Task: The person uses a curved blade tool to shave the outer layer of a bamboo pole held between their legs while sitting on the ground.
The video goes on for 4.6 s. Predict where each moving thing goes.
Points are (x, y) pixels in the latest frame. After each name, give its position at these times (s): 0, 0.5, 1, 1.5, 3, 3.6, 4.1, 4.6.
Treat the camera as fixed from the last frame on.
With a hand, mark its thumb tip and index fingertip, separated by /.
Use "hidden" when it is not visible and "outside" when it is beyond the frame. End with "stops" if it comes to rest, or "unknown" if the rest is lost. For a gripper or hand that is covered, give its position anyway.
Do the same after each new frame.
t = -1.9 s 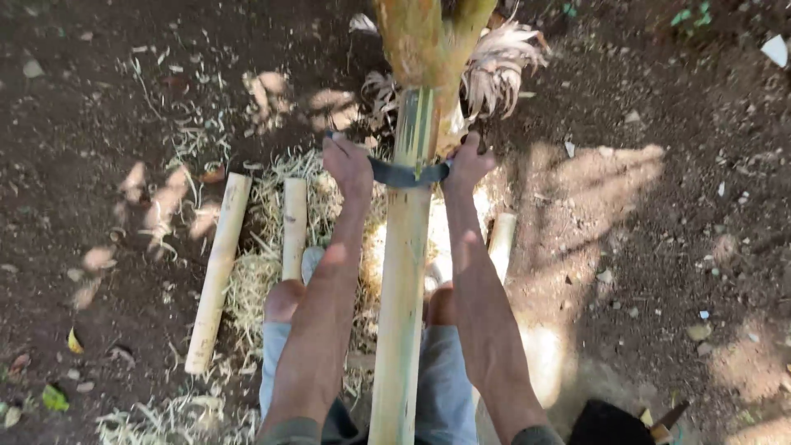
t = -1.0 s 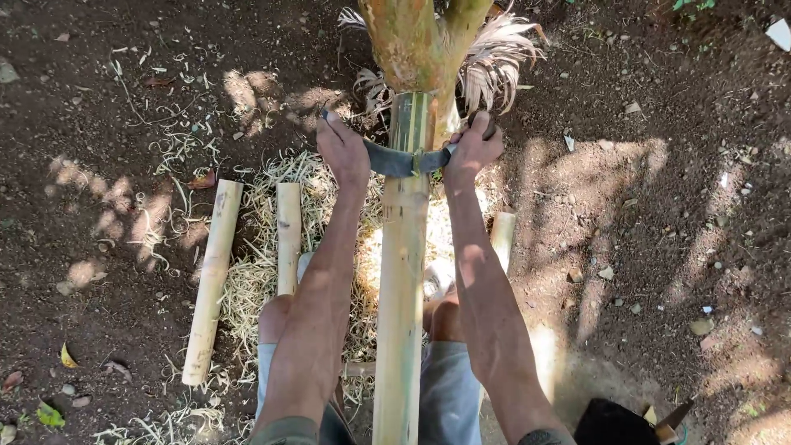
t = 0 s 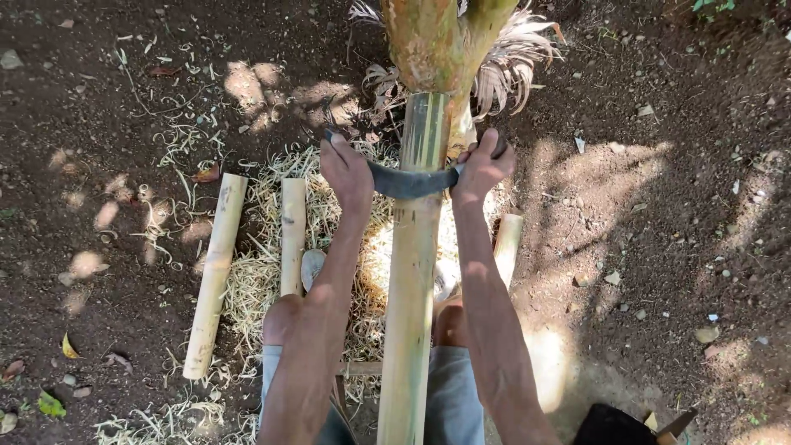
curved sickle knife: (415, 184) (412, 137) (408, 243) (408, 203) (406, 266) (408, 272) (412, 237) (409, 205)
long bamboo pole: (412, 274) (412, 274) (412, 274) (412, 274) (412, 274) (405, 295) (405, 276) (405, 276)
left hand: (335, 134)/(350, 144) (326, 101)/(342, 112) (332, 215)/(347, 224) (328, 171)/(345, 181) (356, 278)/(366, 280) (425, 365)/(396, 344) (344, 193)/(348, 198) (340, 166)/(349, 176)
right hand: (490, 130)/(484, 140) (493, 66)/(484, 75) (469, 178)/(466, 188) (475, 143)/(474, 150) (470, 215)/(464, 222) (476, 221)/(474, 230) (477, 199)/(469, 207) (481, 162)/(473, 169)

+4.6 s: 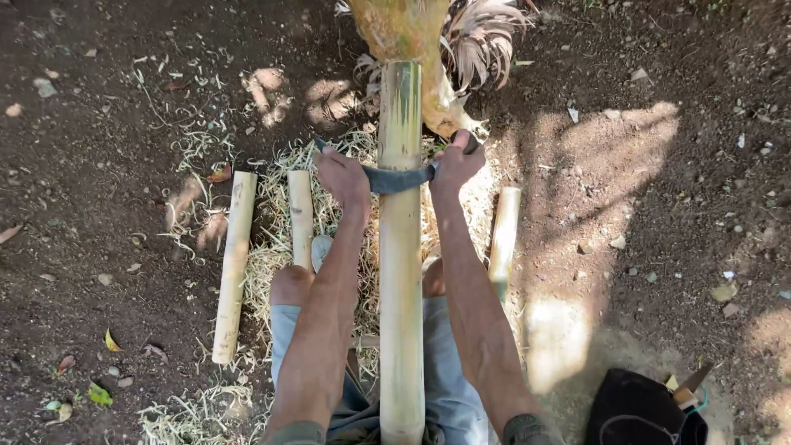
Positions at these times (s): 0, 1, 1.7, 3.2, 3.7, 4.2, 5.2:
curved sickle knife: (399, 180) (400, 175) (400, 172) (402, 158) (403, 118) (403, 214) (412, 277)
long bamboo pole: (400, 252) (400, 252) (400, 252) (400, 252) (400, 252) (400, 252) (410, 293)
left hand: (329, 147)/(339, 157) (329, 136)/(341, 145) (330, 132)/(342, 141) (332, 123)/(345, 128) (325, 78)/(333, 85) (332, 181)/(347, 190) (430, 360)/(409, 340)
right hand: (466, 134)/(459, 142) (463, 131)/(456, 138) (466, 126)/(460, 135) (473, 104)/(466, 115) (483, 53)/(473, 67) (470, 159)/(466, 164) (478, 227)/(475, 235)

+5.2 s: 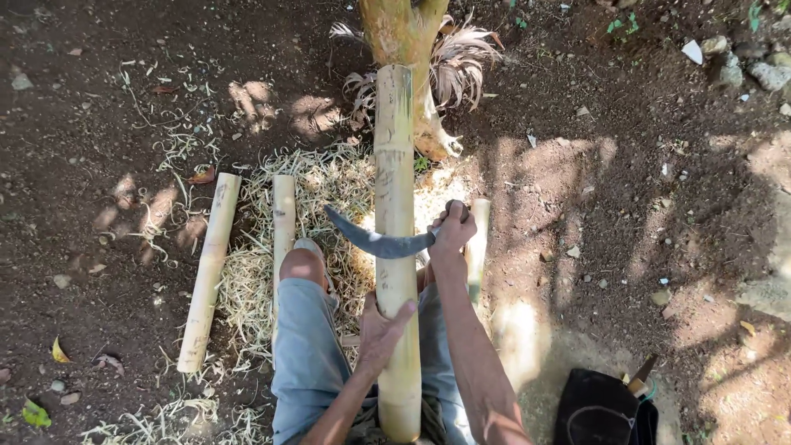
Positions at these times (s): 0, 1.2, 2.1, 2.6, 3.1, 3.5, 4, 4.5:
curved sickle knife: (398, 247) (395, 179) (398, 171) (401, 191) (401, 165) (399, 172) (398, 158) (398, 166)
long bamboo pole: (397, 257) (402, 221) stops
left hand: (415, 304)/(395, 295) (339, 147)/(351, 158) (340, 147)/(353, 155) (343, 154)/(354, 163) (344, 128)/(356, 133) (341, 137)/(350, 145) (342, 125)/(351, 134) (344, 126)/(355, 135)
right hand: (456, 203)/(453, 210) (454, 135)/(451, 144) (454, 125)/(453, 130) (460, 149)/(456, 156) (459, 125)/(456, 132) (452, 131)/(452, 137) (455, 124)/(450, 131) (456, 131)/(450, 136)

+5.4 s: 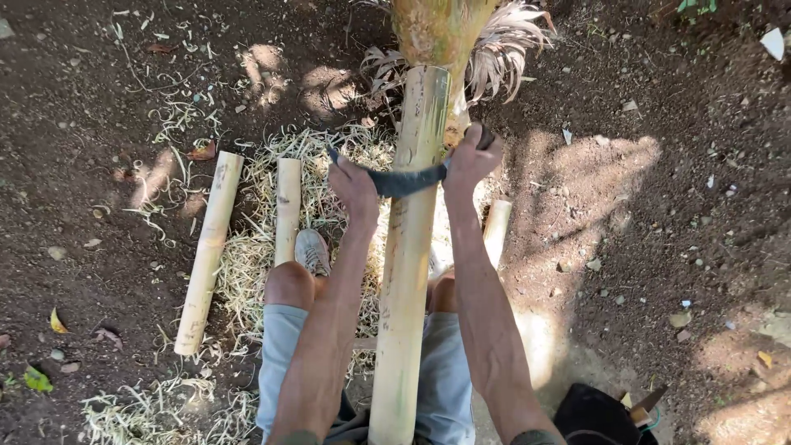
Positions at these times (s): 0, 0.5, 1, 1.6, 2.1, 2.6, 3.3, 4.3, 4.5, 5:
curved sickle knife: (408, 183) (411, 208) (424, 189) (426, 233) (422, 153) (410, 221) (422, 256) (453, 236) (455, 221) (438, 207)
long bamboo pole: (408, 256) (408, 256) (408, 256) (408, 256) (408, 256) (408, 256) (422, 279) stops
left hand: (340, 159)/(354, 165) (347, 184)/(359, 189) (362, 162)/(375, 167) (356, 195)/(367, 204) (357, 118)/(365, 132) (401, 256)/(378, 242) (429, 299)/(424, 276) (421, 233)/(425, 211) (420, 216)/(422, 201) (415, 208)/(416, 198)
right hand: (471, 128)/(469, 134) (474, 152)/(471, 160) (493, 137)/(489, 145) (497, 184)/(492, 189) (497, 95)/(492, 104) (484, 178)/(480, 183) (500, 228)/(488, 227) (504, 225)/(500, 224) (505, 220)/(491, 223) (455, 217)/(465, 195)

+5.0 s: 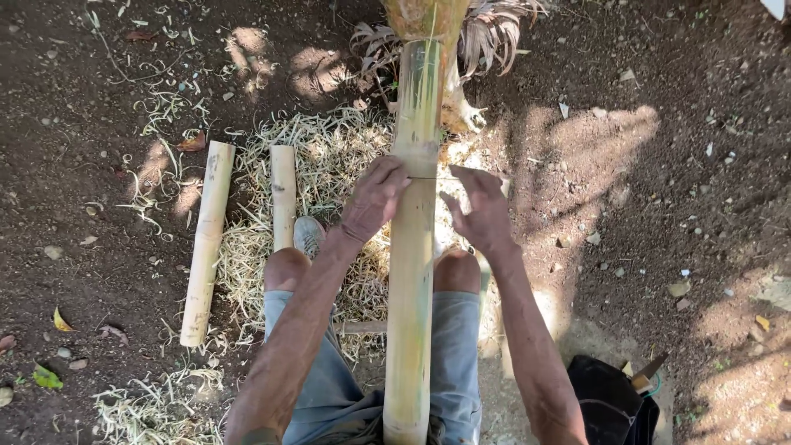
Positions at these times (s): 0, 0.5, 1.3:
right hand: (444, 188)/(453, 166) (439, 194)/(450, 189) (438, 196)/(454, 197)

